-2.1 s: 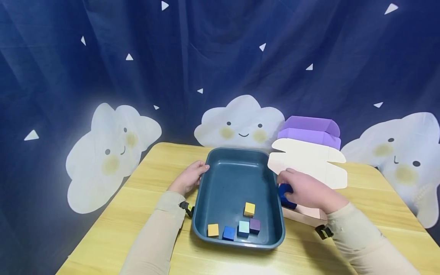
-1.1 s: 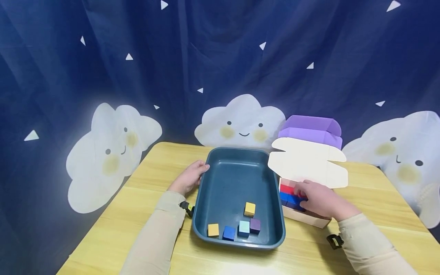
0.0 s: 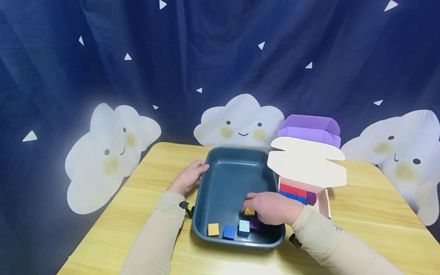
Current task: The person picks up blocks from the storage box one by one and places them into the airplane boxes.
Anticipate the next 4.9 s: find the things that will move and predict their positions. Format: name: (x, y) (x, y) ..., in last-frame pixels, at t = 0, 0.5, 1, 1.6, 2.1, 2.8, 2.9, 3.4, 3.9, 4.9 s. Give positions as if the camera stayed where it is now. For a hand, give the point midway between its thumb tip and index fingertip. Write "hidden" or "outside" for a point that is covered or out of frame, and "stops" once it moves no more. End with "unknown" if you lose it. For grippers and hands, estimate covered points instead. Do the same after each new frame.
yellow block: (250, 211) (274, 203) (303, 194) (311, 202) (310, 203) (310, 205) stops
right hand: (250, 214) (259, 203) (301, 197) (307, 205) (306, 207) (306, 204) (306, 202) (274, 200) (231, 215) (217, 232)

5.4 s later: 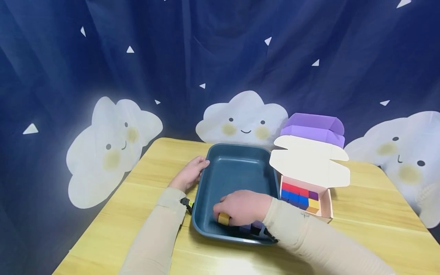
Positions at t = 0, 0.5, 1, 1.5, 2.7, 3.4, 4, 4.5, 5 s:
yellow block: (223, 218) (261, 191) (291, 193) (286, 199) hidden (286, 201) stops
dark blue block: hidden hidden hidden hidden (257, 203) (294, 193) (297, 200) hidden hidden
right hand: (223, 221) (260, 195) (288, 198) (287, 201) (257, 206) (291, 198) (290, 206) (296, 209) (264, 194)

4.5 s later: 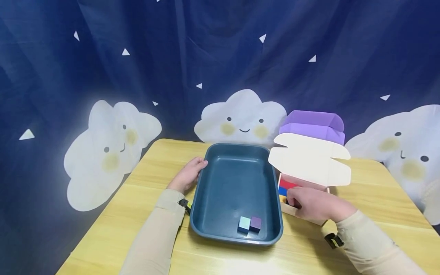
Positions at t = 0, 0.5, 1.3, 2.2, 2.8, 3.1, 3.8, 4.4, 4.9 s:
light blue block: (244, 225) (244, 225) hidden hidden (246, 206) (246, 202) (303, 193) (306, 206) (305, 207)
right hand: (295, 208) (260, 193) (241, 229) (240, 223) (242, 211) (244, 208) (299, 197) (299, 204) (299, 204)

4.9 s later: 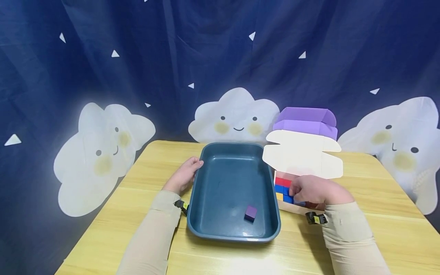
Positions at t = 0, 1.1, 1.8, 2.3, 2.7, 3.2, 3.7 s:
purple block: (251, 213) (251, 213) (252, 215) (249, 195) (276, 187) (309, 202) hidden
right hand: (294, 200) (252, 188) (242, 213) (249, 201) (275, 186) (306, 201) unknown

